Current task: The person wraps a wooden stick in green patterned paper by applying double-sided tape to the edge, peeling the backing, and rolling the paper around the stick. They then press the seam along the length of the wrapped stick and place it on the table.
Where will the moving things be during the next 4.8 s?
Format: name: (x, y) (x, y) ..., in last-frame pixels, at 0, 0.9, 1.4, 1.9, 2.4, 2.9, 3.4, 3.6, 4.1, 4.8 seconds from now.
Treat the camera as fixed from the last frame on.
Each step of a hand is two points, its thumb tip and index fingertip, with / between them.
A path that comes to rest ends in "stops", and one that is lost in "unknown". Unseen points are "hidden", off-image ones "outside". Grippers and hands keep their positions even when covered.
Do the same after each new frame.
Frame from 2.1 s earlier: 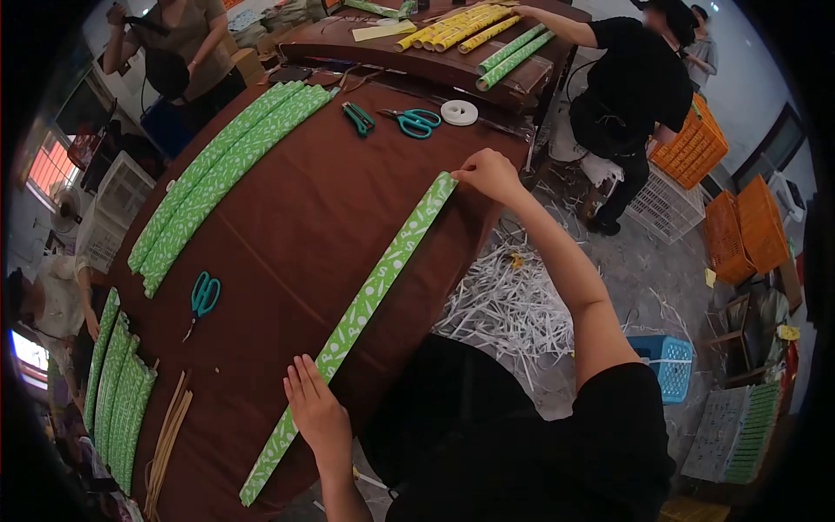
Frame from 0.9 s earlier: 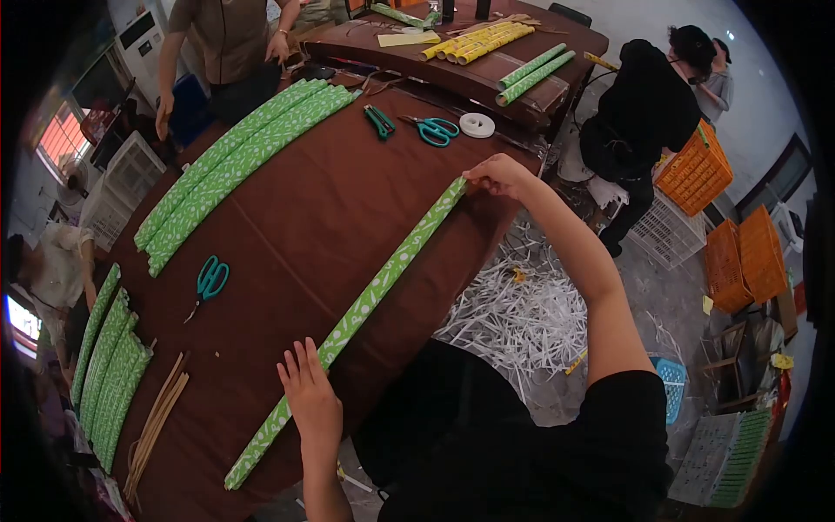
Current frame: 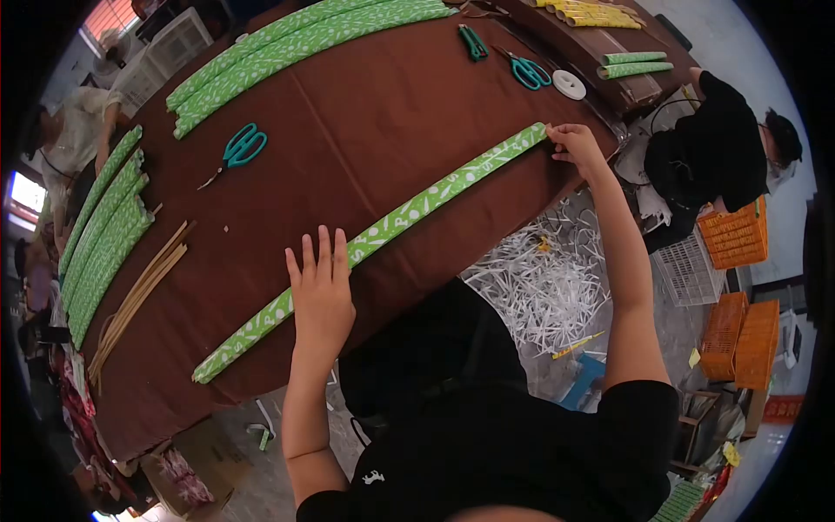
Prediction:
left hand: (329, 280)/(337, 232) (351, 269)/(342, 239) stops
right hand: (545, 126)/(550, 137) (557, 140)/(561, 140) (465, 184)/(453, 211) (451, 192)/(450, 206) (460, 205)/(452, 211) (442, 212)/(430, 226) (429, 212)/(428, 227) (427, 214)/(427, 225) (424, 219)/(426, 227) (437, 234)/(425, 227)

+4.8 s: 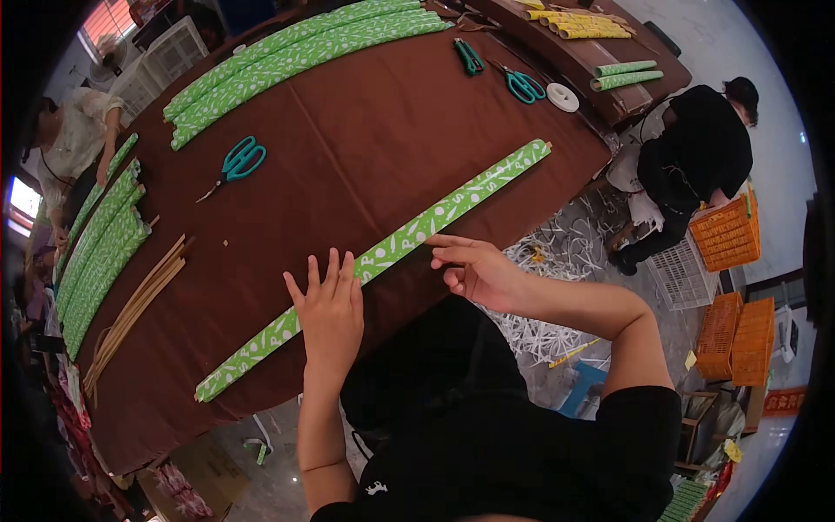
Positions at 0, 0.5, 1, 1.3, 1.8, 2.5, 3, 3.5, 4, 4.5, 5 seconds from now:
green patterned paper roll around a wooden stick: (378, 257) (360, 270) (341, 282) (342, 281) (365, 264) (359, 258) (357, 253) (359, 251) (359, 253) (358, 251) (374, 242)
right hand: (441, 249)/(428, 242) (445, 255)/(425, 223) (438, 227)/(404, 227) (441, 225)/(406, 227) (442, 233)/(406, 233) (427, 235)/(390, 236) (422, 229)/(383, 228) (420, 232)/(385, 231) stops

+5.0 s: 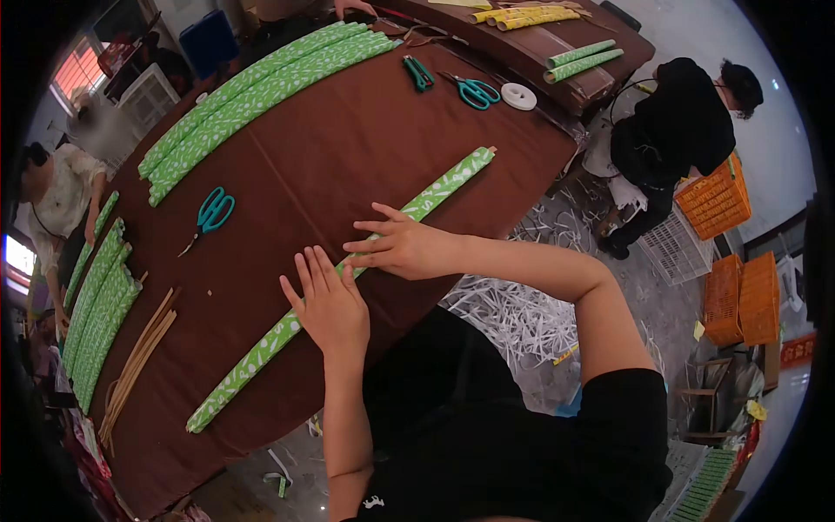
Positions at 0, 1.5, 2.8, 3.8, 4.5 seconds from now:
right hand: (380, 265)/(351, 265) (405, 283)/(373, 238) (498, 155)/(498, 148) (492, 156)/(495, 150) (405, 274)/(375, 231)

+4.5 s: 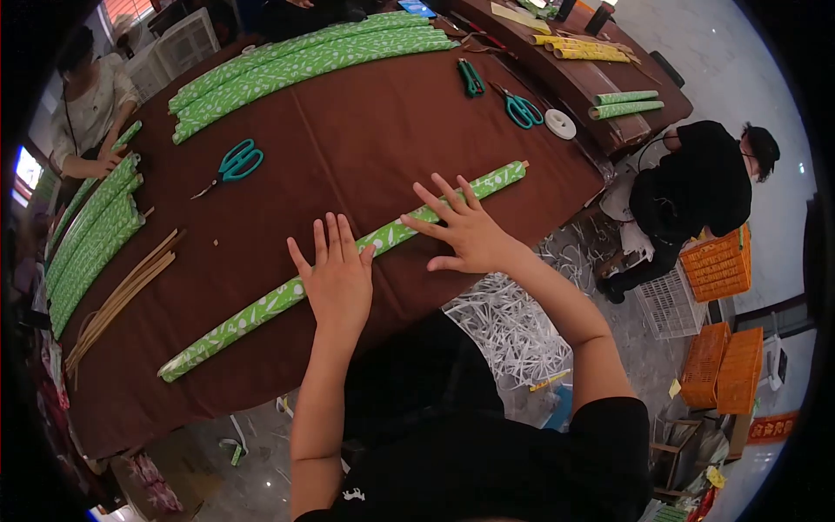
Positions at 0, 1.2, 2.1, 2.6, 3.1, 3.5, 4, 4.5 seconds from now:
green patterned paper roll around a wooden stick: (347, 257) (345, 254) (316, 208) stops
left hand: (367, 246)/(336, 218) (368, 242)/(335, 214) (329, 217)/(314, 183) (327, 208)/(311, 181) (328, 195)/(310, 177) unknown
right hand: (425, 267)/(405, 218) (413, 283)/(398, 224) (398, 191)/(390, 145) (352, 244)/(327, 199) (353, 239)/(335, 188) unknown

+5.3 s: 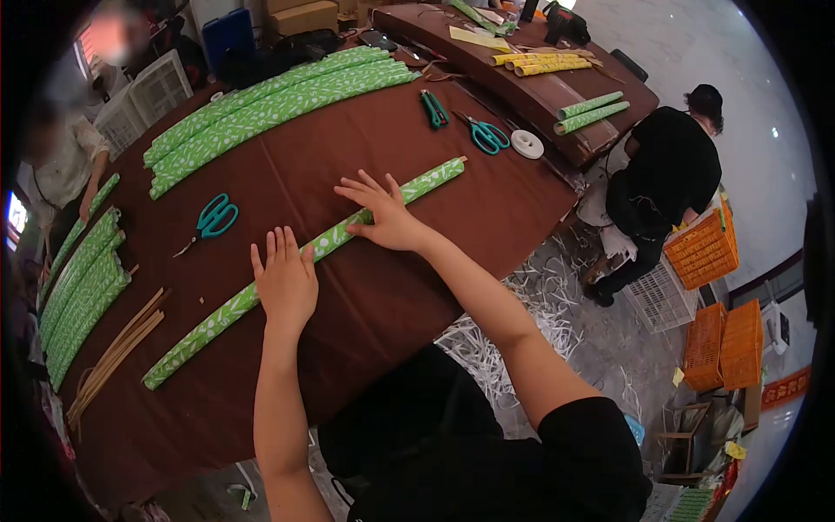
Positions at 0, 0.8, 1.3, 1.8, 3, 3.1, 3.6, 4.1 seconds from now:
right hand: (349, 232)/(337, 190) (365, 222)/(344, 187) (328, 290)/(308, 235) (327, 284)/(312, 232) (333, 272)/(319, 227) unknown

